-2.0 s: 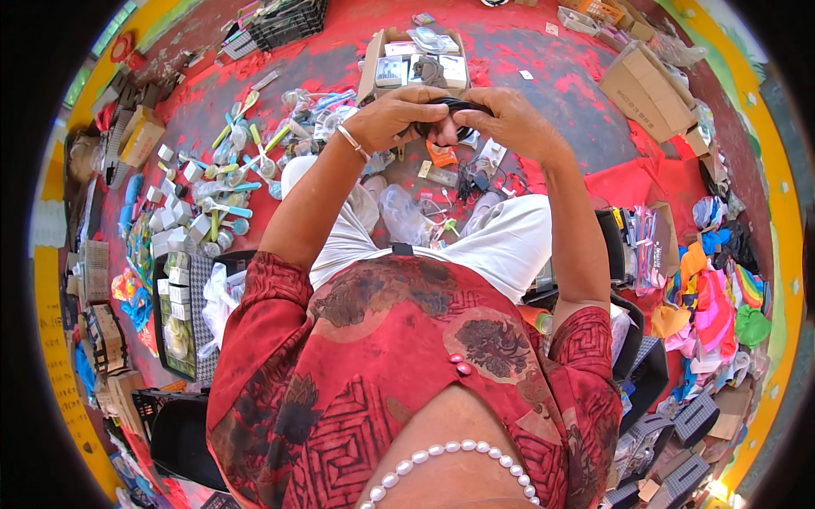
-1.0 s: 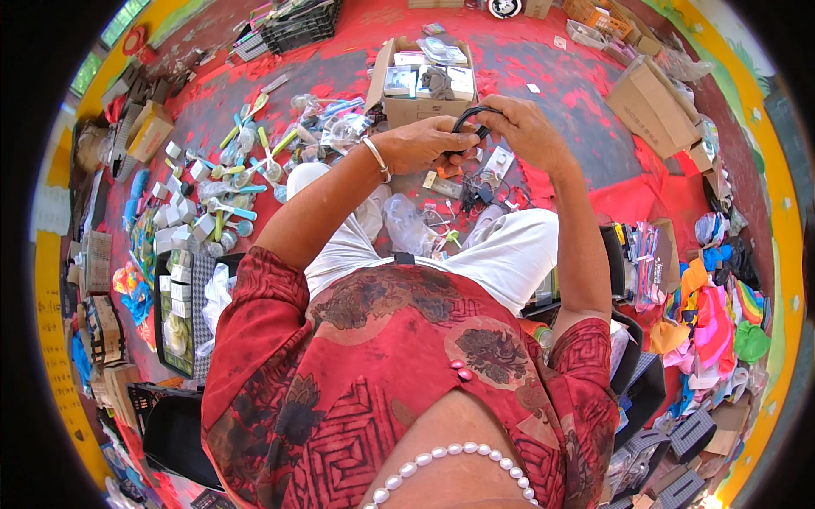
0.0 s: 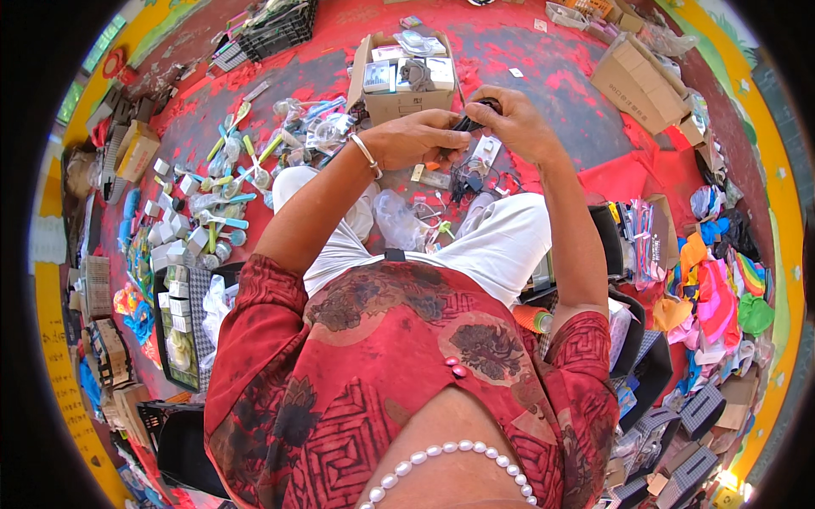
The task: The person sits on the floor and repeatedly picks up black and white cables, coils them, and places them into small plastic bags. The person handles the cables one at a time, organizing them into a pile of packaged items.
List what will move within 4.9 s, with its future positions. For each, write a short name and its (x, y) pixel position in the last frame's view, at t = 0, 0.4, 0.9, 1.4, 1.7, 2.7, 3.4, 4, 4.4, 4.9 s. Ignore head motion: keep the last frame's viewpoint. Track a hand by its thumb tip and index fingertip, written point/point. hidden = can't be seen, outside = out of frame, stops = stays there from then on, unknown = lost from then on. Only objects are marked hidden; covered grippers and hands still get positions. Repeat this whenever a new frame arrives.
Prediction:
coiled black USB cable: (476, 115) (474, 117) (491, 147) (456, 97) (464, 105) (474, 108) (459, 82) (462, 84) (460, 103) (457, 124)
left hand: (474, 138)/(464, 149) (470, 137)/(462, 145) (482, 167)/(476, 172) (450, 106)/(451, 116) (457, 111)/(464, 112) (475, 120)/(474, 129) (450, 82)/(461, 101) (459, 87)/(471, 105) (452, 92)/(468, 98) (452, 112)/(468, 122)
right hand: (468, 108)/(468, 113) (475, 107)/(478, 110) (482, 101)/(484, 104) (469, 122)/(473, 129) (456, 148)/(462, 148) (496, 101)/(482, 105) (475, 100)/(476, 97) (468, 122)/(473, 108) (486, 122)/(482, 111) (514, 112)/(505, 117)

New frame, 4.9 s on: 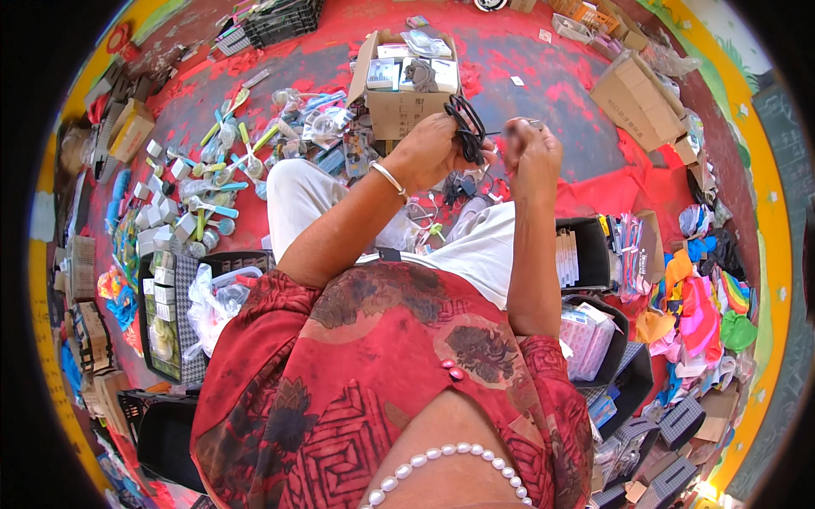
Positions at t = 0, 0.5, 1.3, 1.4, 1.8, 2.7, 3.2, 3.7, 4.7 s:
coiled black USB cable: (466, 129) (461, 136) (482, 138) (479, 136) (486, 149) (488, 147) (482, 154) (484, 151) (486, 163)
left hand: (462, 116)/(477, 127) (470, 128)/(477, 138) (468, 121)/(476, 134) (469, 123)/(474, 137) (476, 131)/(474, 148) (483, 124)/(484, 141) (467, 129)/(474, 143) (468, 144)/(483, 142) (475, 155)/(475, 158)
right hand: (523, 122)/(514, 126) (477, 127)/(482, 122) (497, 141)/(500, 136) (495, 141)/(496, 138) (504, 135)/(502, 130) (491, 144)/(489, 135) (492, 138)/(480, 136) (495, 144)/(495, 128) (490, 163)/(505, 141)

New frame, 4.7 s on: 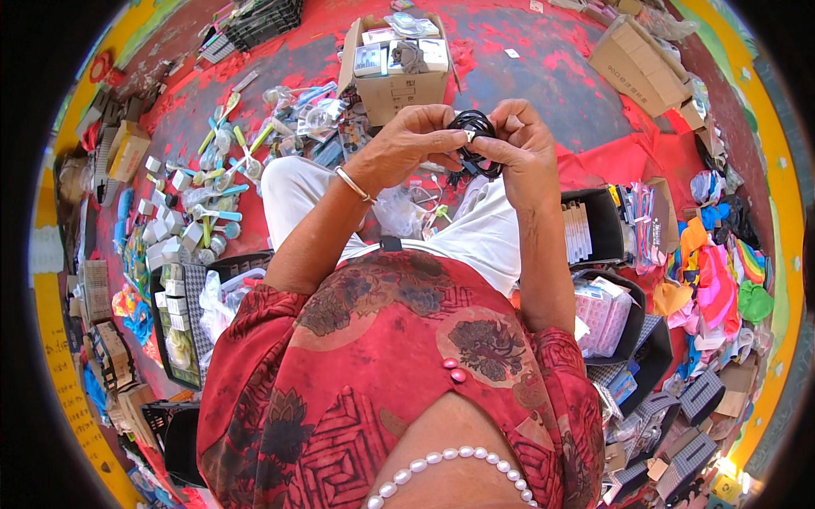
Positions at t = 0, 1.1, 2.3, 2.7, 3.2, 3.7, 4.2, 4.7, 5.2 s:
coiled black USB cable: (475, 141) (469, 146) (468, 121) (462, 130) (449, 118) (452, 97) (442, 111) (464, 116) (459, 122)
left hand: (462, 134)/(463, 137) (461, 139)/(456, 141) (458, 121)/(448, 113) (453, 122)/(445, 113) (438, 117)/(428, 104) (446, 118)/(435, 101) (433, 109)/(442, 104) (458, 122)/(466, 113) (456, 125)/(463, 122)
right hand: (479, 141)/(493, 116) (468, 147)/(469, 135) (468, 115)/(472, 107) (476, 125)/(469, 105) (460, 107)/(465, 102) (462, 93)/(472, 90) (470, 117)/(466, 96) (468, 123)/(471, 94) (461, 127)/(463, 95)

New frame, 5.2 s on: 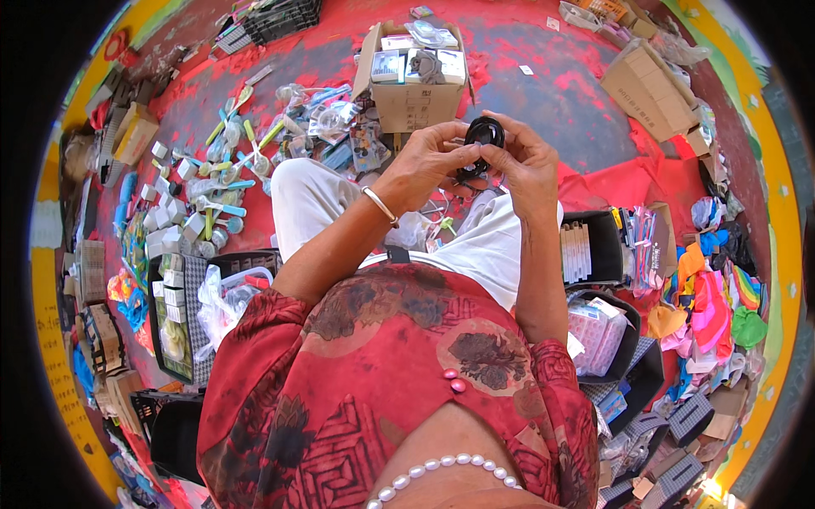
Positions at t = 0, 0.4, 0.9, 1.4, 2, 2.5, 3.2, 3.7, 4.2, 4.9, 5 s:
coiled black USB cable: (481, 141) (440, 95) (442, 96) (438, 117) (469, 199) (471, 207) (485, 153) (498, 130) (501, 128) (450, 130) (436, 121)
translucent plastic bag: (411, 230) (411, 230) (411, 230) (411, 230) (411, 230) (411, 230) (395, 219) (416, 131) (410, 126) (417, 78) (416, 82)
left hand: (478, 145)/(484, 141) (439, 99)/(448, 103) (441, 92)/(455, 102) (433, 116)/(444, 124) (399, 117)/(406, 123) (403, 128)/(411, 131) (383, 229)/(375, 225) (383, 133)/(386, 123) (376, 151)/(392, 147) (366, 93)/(389, 73) (372, 93)/(398, 74)
right hand: (483, 146)/(487, 115) (450, 96)/(454, 87) (437, 110)/(452, 97) (438, 123)/(443, 115) (460, 200)/(468, 205) (466, 204)/(471, 207) (478, 146)/(477, 149) (493, 120)/(488, 122) (493, 119)/(492, 121) (447, 125)/(445, 127) (431, 119)/(427, 120)

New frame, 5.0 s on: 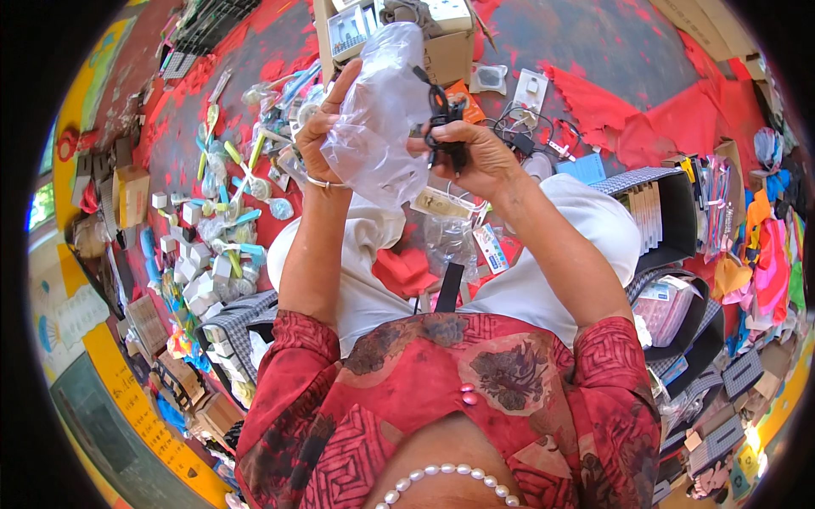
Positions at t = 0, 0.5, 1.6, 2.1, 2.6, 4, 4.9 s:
coiled black USB cable: (447, 127) (470, 98) (491, 87) (432, 129) (424, 135) hidden hidden
translucent plastic bag: (378, 117) (416, 115) (439, 143) (409, 144) (387, 150) (416, 188) (437, 204)
left hand: (323, 125)/(355, 66) (365, 103)/(352, 92) (377, 93)/(382, 103) (363, 99)/(363, 109) (351, 119)/(358, 118) (396, 188)/(391, 190) (446, 219)/(433, 227)
right hand: (438, 129)/(431, 127) (461, 90)/(452, 87) (473, 86)/(471, 79) (421, 144)/(414, 129) (409, 159)/(411, 137) (453, 207)/(451, 209) (431, 151)/(431, 149)

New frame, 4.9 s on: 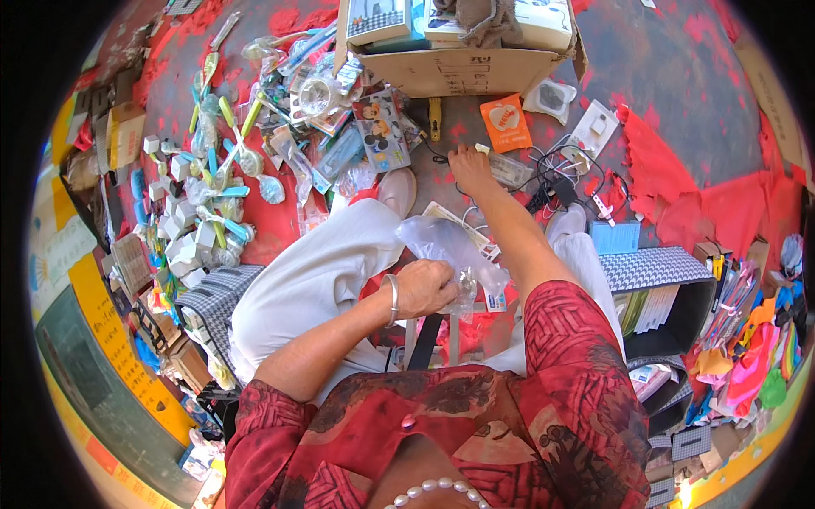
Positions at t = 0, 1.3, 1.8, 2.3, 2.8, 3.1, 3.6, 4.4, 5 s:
translucent plastic bag: (448, 252) (452, 162) (434, 157) hidden hidden hidden outside stops
thin bundled black cable: (437, 151) (787, 273) hidden (711, 495) (492, 414) (480, 409) outside outside outside
left hand: (455, 290)/(437, 291) (417, 169)/(428, 165) (420, 191)/(419, 187) (532, 316)/(554, 244) (476, 355)/(517, 345) (504, 386)/(510, 367) outside outside outside
right hand: (457, 163)/(457, 159) (797, 267)/(794, 235) unknown

